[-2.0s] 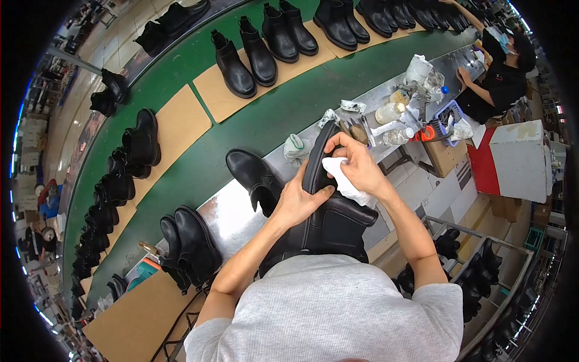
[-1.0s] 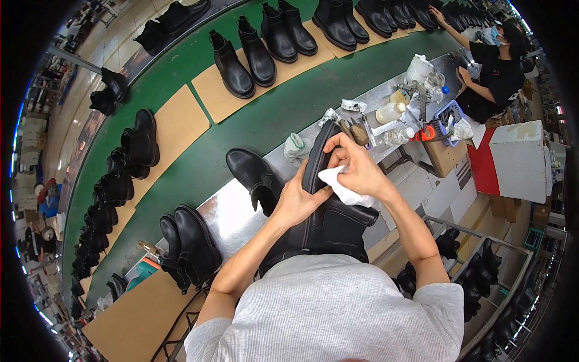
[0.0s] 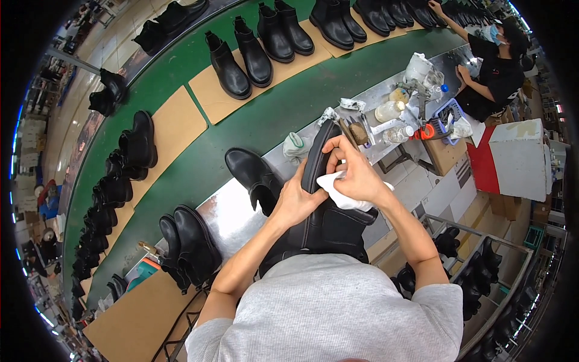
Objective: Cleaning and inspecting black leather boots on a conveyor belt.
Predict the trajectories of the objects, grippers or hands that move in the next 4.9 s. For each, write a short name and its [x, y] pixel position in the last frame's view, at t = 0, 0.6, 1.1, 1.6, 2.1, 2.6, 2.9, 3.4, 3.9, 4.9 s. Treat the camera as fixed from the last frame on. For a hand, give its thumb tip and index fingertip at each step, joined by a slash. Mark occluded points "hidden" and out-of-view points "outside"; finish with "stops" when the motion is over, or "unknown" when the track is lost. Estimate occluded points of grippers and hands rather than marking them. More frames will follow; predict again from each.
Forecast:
black leather ankle boot: [327, 208] [329, 200] [330, 208] [333, 199] [342, 196] [336, 192] [338, 190] [338, 194] [333, 205] [339, 201]
white wiping cloth: [342, 193] [346, 181] [345, 192] [349, 180] [368, 159] [388, 169] [381, 170] [386, 170] [354, 187] [363, 177]
left hand: [330, 191]/[310, 159] [333, 190]/[314, 159] [333, 190]/[317, 159] [337, 189]/[322, 159] [345, 188]/[321, 157] [335, 187]/[323, 167] [337, 186]/[323, 169] [338, 186]/[323, 165] [339, 188]/[315, 159] [344, 191]/[319, 162]
right hand: [325, 172]/[327, 155] [336, 167]/[331, 152] [338, 171]/[332, 156] [341, 167]/[336, 151] [365, 129]/[362, 126] [410, 141]/[412, 134] [390, 163]/[393, 150] [379, 148]/[377, 134] [340, 165]/[344, 167] [348, 152]/[353, 157]

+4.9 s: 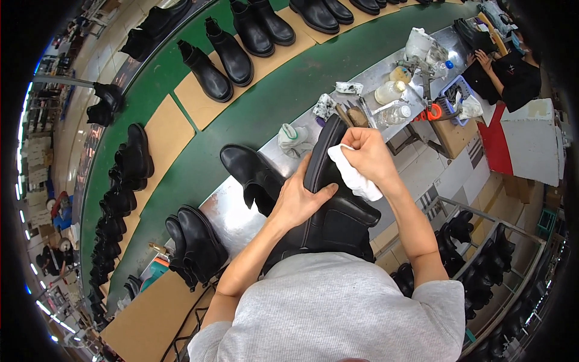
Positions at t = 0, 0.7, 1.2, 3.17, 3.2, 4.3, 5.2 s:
black leather ankle boot: [330, 201] [326, 213] [327, 210] [332, 210] [332, 203] [340, 197] [332, 194]
white wiping cloth: [354, 176] [344, 202] [347, 195] [350, 195] [351, 186] [362, 171] [339, 166]
left hand: [334, 191]/[309, 159] [333, 189]/[310, 154] [333, 189]/[311, 154] [337, 191]/[315, 157] [337, 191]/[316, 157] [342, 189]/[317, 156] [331, 180]/[321, 168]
right hand: [335, 149]/[341, 154] [327, 176]/[333, 180] [330, 171]/[334, 174] [337, 168]/[341, 170] [338, 165]/[342, 168] [345, 144]/[351, 148] [326, 145]/[330, 140]

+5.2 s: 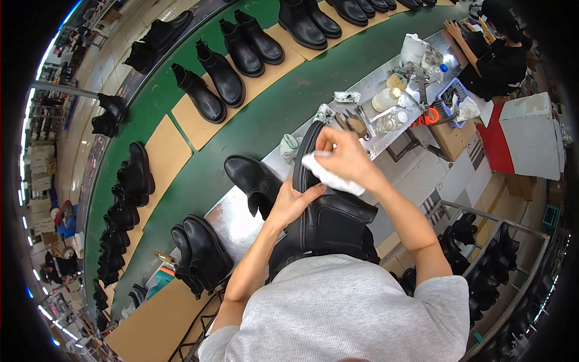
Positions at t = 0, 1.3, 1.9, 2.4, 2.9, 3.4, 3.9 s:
black leather ankle boot: [326, 204] [291, 201] [291, 195] [287, 194] [297, 193] [296, 189] [297, 187]
white wiping cloth: [331, 176] [364, 120] stops
stained white rag: hidden [320, 162] [322, 161] [348, 157] [389, 104] [400, 83] [425, 58]
bottle of cream-colored liquid: [385, 99] [385, 99] [385, 99] [385, 99] [397, 95] [435, 45] [469, 28]
left hand: [323, 190]/[315, 178] [283, 197]/[275, 179] [287, 183]/[281, 176] [284, 183]/[279, 174] [293, 185]/[289, 177] [291, 180]/[286, 171] [293, 177]/[287, 170]
right hand: [317, 157]/[321, 152] [332, 158]/[338, 147] [337, 155]/[346, 156] [344, 154]/[341, 150] [394, 99]/[396, 95] [403, 72]/[420, 56] [433, 45]/[448, 33]

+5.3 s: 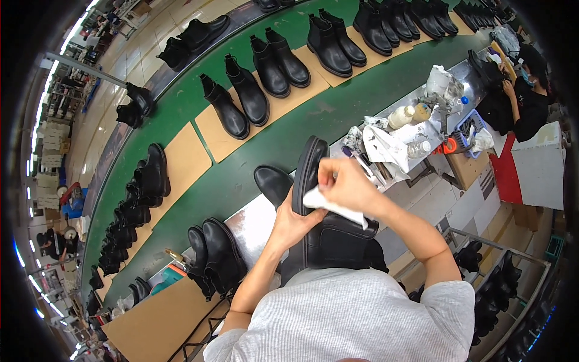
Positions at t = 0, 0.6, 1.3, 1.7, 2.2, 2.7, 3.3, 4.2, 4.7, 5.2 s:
black leather ankle boot: [324, 222] [324, 210] [231, 234] [243, 230] [221, 181] [218, 183] [238, 219] [205, 235] [235, 224] [247, 217]
black leather ankle boot: [272, 185] [272, 185] [272, 185] [279, 199] [246, 166] [242, 160] [266, 195] [278, 193] [272, 194] [272, 194]
white wiping cloth: [385, 148] [385, 148] [385, 148] [385, 148] [385, 148] [385, 148] [385, 148] [385, 148] [385, 148] [371, 136]
stained white rag: [330, 204] [354, 174] [375, 154] [350, 173] [350, 173] [350, 173] [350, 173] [350, 173] [350, 173] [379, 154]
left hand: [325, 212]/[310, 186] [323, 212]/[308, 186] [254, 214]/[246, 201] [249, 217]/[223, 213] [223, 181]/[234, 170] [219, 186]/[232, 172] [250, 197]/[222, 198] [218, 205]/[209, 185] [243, 201]/[205, 200] [242, 235]/[250, 228]
right hand: [322, 188]/[327, 186] [346, 143]/[341, 116] [377, 131]/[375, 118] [295, 184]/[300, 177] [259, 142]/[251, 154] [257, 143]/[251, 157] [258, 188]/[274, 148] [276, 179]/[281, 142] [355, 149]/[352, 140] [388, 130]/[390, 122]

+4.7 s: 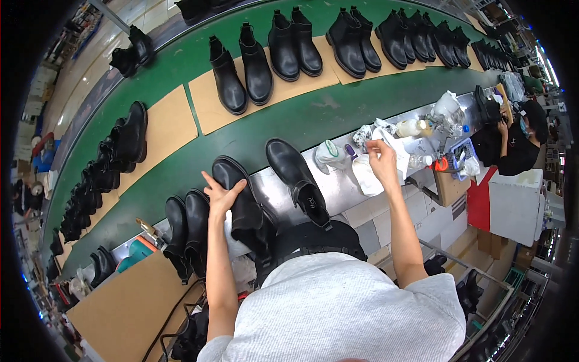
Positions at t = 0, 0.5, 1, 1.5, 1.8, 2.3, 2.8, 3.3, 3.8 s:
black leather ankle boot: [242, 206] [253, 200] [266, 209] [228, 195] [220, 199] [224, 194] [234, 189] [266, 234] [266, 234]
black leather ankle boot: [297, 179] [297, 179] [297, 179] [297, 179] [297, 179] [297, 179] [297, 179] [298, 182] [282, 175]
white wiping cloth: [395, 152] [386, 143] [402, 145] stops
stained white rag: [366, 174] [395, 163] [385, 154] stops
purple-handled pen tool: [351, 152] [351, 152] [351, 152] [324, 181] [293, 179] [297, 167] [330, 146] [345, 172] [355, 162]
left hand: [245, 182]/[200, 174] [236, 218]/[243, 212] [263, 219]/[254, 210] [219, 190]/[242, 176] [219, 188]/[236, 175] [220, 184]/[236, 171] [226, 184]/[241, 172] [323, 237]/[329, 214] [269, 135]/[267, 137]
right hand: [370, 152]/[368, 142] [403, 142]/[406, 135] [364, 167]/[365, 161] [290, 198]/[287, 189] [261, 202]/[258, 193] [265, 192]/[266, 186] [299, 161]/[301, 158] [341, 171]/[334, 172] [332, 173]/[326, 172]

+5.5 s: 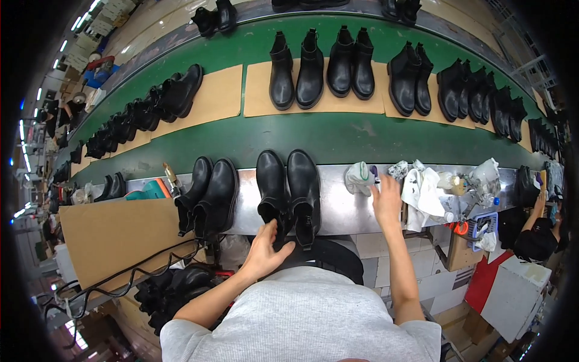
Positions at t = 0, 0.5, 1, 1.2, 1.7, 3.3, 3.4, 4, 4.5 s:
black leather ankle boot: [272, 186] [283, 209] [223, 111] [209, 87] stops
black leather ankle boot: [304, 195] [247, 182] [202, 102] [230, 93] [230, 85] stops
purple-handled pen tool: [375, 175] [388, 171] [388, 171] [388, 171] [388, 171] hidden hidden hidden hidden
black leather ankle boot: [281, 74] [281, 74] [281, 74] [281, 74] [281, 75] [319, 178] [309, 179] [313, 170] [346, 184]
black leather ankle boot: [309, 72] [309, 72] [309, 72] [309, 72] [309, 70] [286, 178] [275, 174] [279, 170] [276, 181]
left hand: [293, 244]/[279, 224] [236, 190]/[247, 185] [197, 106]/[200, 101] [211, 91]/[206, 91] [304, 45]/[285, 51] [258, 167]/[288, 173] [259, 169]/[290, 173] [262, 168]/[285, 164] [310, 191]/[308, 160]
right hand: [369, 190]/[377, 179] [447, 211]/[443, 210] [494, 308]/[482, 317] [505, 300]/[492, 311] [508, 256]/[491, 268] [352, 176]/[329, 177] [354, 172]/[331, 174] [322, 181]/[322, 168] [355, 159]/[326, 162]

